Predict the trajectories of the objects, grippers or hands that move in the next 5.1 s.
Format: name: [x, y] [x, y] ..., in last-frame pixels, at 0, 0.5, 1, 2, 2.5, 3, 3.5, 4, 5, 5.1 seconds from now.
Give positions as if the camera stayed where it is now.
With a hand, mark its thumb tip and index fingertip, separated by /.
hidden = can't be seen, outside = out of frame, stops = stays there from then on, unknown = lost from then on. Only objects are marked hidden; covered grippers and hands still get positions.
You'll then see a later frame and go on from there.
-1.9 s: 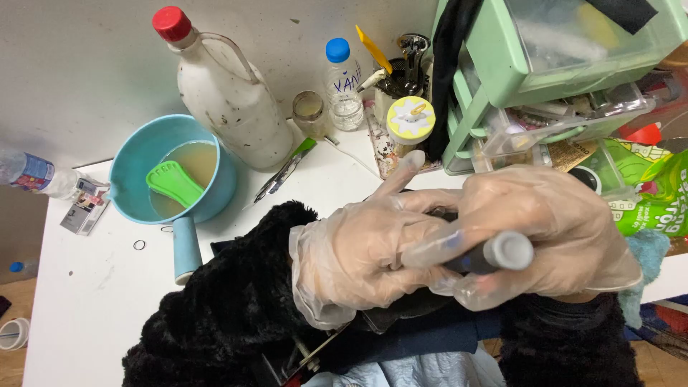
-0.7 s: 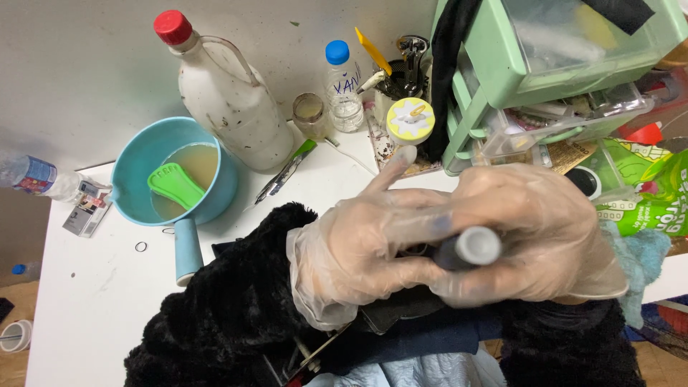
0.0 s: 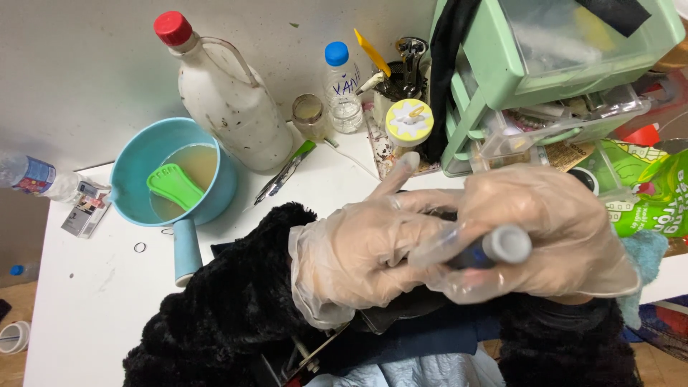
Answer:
dark screwdriver with gray cap: [489, 249] [464, 248] [478, 251] [482, 249] [473, 246] [476, 247] [475, 249] [479, 254] [454, 241] [443, 244]
left hand: [439, 259]/[466, 252] [447, 284]/[470, 229] [435, 269]/[471, 241] [430, 270]/[471, 234] [440, 272]/[464, 223] [442, 268]/[459, 244] [447, 283]/[453, 243] [445, 278]/[473, 214] [445, 277]/[470, 218] [460, 295]/[486, 238]
right hand: [458, 290]/[454, 243] [445, 297]/[457, 216] [451, 284]/[465, 229] [455, 282]/[454, 236] [431, 285]/[444, 222] [459, 275]/[429, 235] [445, 282]/[424, 239] [436, 293]/[412, 206] [438, 277]/[449, 218] [434, 275]/[433, 219]

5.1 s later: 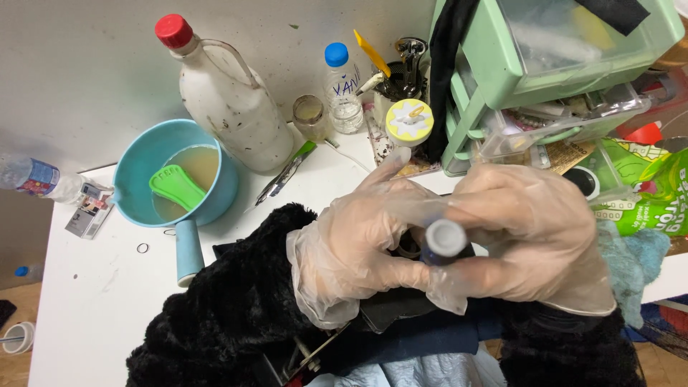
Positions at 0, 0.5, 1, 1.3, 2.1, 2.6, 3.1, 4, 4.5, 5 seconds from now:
dark screwdriver with gray cap: [444, 243] [463, 232] [457, 248] [462, 244] [449, 238] [444, 254] [482, 235] [485, 245] [464, 257] [464, 255]
left hand: [461, 293]/[487, 237] [442, 270]/[462, 207] [438, 273]/[447, 227] [452, 284]/[478, 235] [441, 270]/[452, 225] [451, 281]/[395, 254] [446, 284]/[474, 209] [431, 255]/[452, 236] [443, 288]/[468, 220] [444, 276]/[476, 207]
right hand: [435, 274]/[433, 218] [445, 260]/[416, 213] [420, 280]/[443, 229] [456, 268]/[421, 226] [435, 268]/[442, 201] [446, 282]/[409, 217] [442, 276]/[447, 226] [471, 271]/[442, 229] [494, 267]/[433, 233] [491, 277]/[429, 231]

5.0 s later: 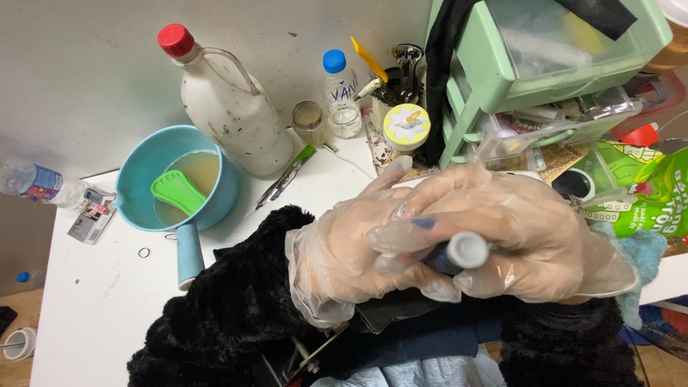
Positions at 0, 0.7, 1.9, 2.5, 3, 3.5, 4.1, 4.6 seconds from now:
dark screwdriver with gray cap: [457, 254] [466, 238] [502, 262] [497, 261] [462, 244] [484, 244] [480, 246] [486, 248]
left hand: [439, 276]/[470, 208] [437, 270]/[458, 207] [433, 269]/[453, 252] [444, 309]/[468, 250] [431, 273]/[474, 206] [443, 304]/[469, 221] [454, 293]/[482, 196] [443, 294]/[471, 229]
right hand: [482, 275]/[423, 231] [422, 302]/[459, 215] [478, 306]/[448, 267] [461, 324]/[462, 255] [452, 292]/[419, 228] [470, 299]/[460, 237] [483, 277]/[431, 249] [474, 303]/[467, 245]

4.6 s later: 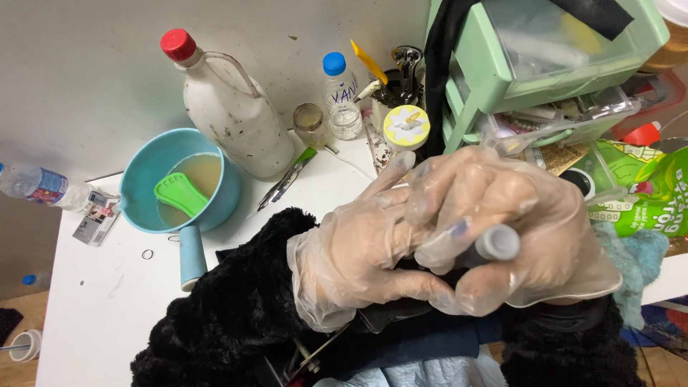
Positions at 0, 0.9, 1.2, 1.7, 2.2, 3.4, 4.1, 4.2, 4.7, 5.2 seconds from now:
dark screwdriver with gray cap: [483, 247] [486, 239] [476, 243] [489, 244] [475, 249] [481, 233] [475, 213] [480, 220] [484, 227] [485, 224]
left hand: [443, 294]/[470, 229] [444, 296]/[469, 227] [469, 278]/[496, 232] [453, 286]/[452, 257] [456, 284]/[490, 192] [445, 281]/[474, 212] [444, 262]/[470, 198] [445, 269]/[459, 216] stops
right hand: [471, 302]/[464, 245] [464, 301]/[479, 234] [481, 277]/[431, 236] [472, 300]/[461, 230] [471, 316]/[418, 235] [462, 287]/[445, 223] [452, 259]/[449, 199] [448, 272]/[444, 211] [469, 274]/[449, 217] [462, 271]/[453, 214]

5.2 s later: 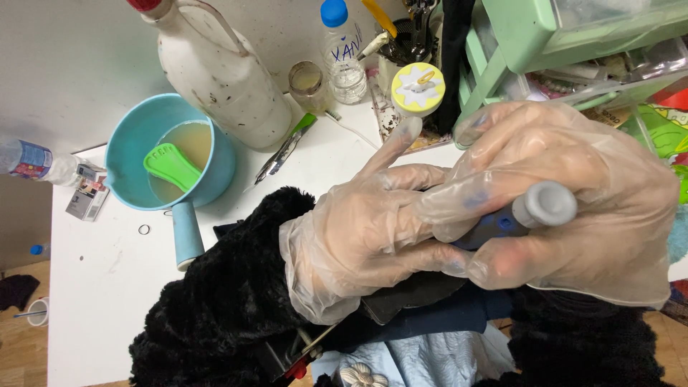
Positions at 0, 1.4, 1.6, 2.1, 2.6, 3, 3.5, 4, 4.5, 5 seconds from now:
dark screwdriver with gray cap: [513, 217] [506, 231] [504, 239] [508, 243] [398, 241] [386, 242] [384, 246] [414, 224] [422, 230] [420, 230]
left hand: [458, 261]/[482, 197] [460, 272]/[492, 197] [457, 268]/[486, 207] [460, 285]/[502, 195] [461, 294]/[459, 253] [461, 277]/[462, 256] [463, 278]/[436, 259] [471, 283]/[441, 256] [462, 286]/[439, 251] [460, 292]/[455, 260]
right hand: [481, 272]/[473, 203] [473, 296]/[483, 210] [467, 310]/[484, 218] [472, 305]/[520, 226] [501, 331]/[443, 253] [521, 308]/[479, 235] [516, 307]/[473, 242] [402, 61]/outside outside [518, 119]/outside

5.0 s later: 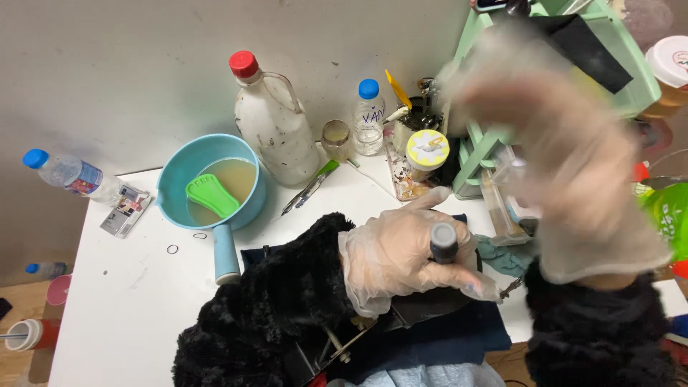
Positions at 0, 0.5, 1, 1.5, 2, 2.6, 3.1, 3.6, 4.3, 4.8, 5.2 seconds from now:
dark screwdriver with gray cap: [443, 243] [465, 243] [501, 244] [504, 241] [523, 253] [521, 257] [511, 243] [523, 245] [520, 249] [515, 254] [508, 256]
left hand: [477, 286]/[468, 270] [466, 296]/[475, 275] [457, 273]/[465, 231] [481, 263]/[482, 200] [480, 275]/[496, 247] [491, 290]/[514, 222] [489, 283]/[509, 218] [484, 295]/[510, 233] [523, 260]/[540, 213] [515, 276]/[537, 203] [518, 273]/[541, 213]
right hand: [520, 159]/[505, 65] [468, 241]/[454, 243] [489, 271]/[479, 214] [517, 252]/[475, 245] [508, 285]/[502, 239] [521, 289]/[487, 255] [525, 304]/[479, 232] [523, 285]/[499, 239] [510, 288]/[481, 254] [511, 288]/[474, 249] [501, 289]/[463, 256]

